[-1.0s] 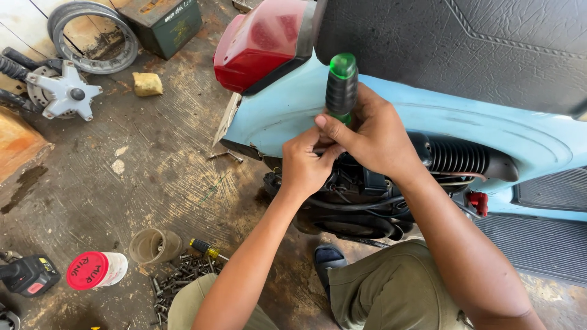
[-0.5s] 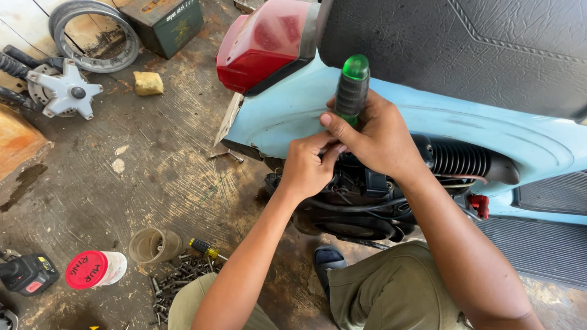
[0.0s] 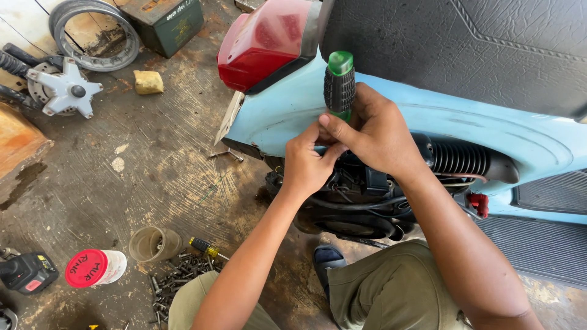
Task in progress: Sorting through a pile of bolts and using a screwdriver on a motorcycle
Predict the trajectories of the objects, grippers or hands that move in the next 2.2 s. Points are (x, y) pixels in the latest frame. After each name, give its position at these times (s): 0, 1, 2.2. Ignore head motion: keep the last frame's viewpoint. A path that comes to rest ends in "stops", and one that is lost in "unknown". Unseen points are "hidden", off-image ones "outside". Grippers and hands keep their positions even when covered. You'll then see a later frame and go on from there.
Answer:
green and black screwdriver: (339, 92) (334, 90) (351, 98)

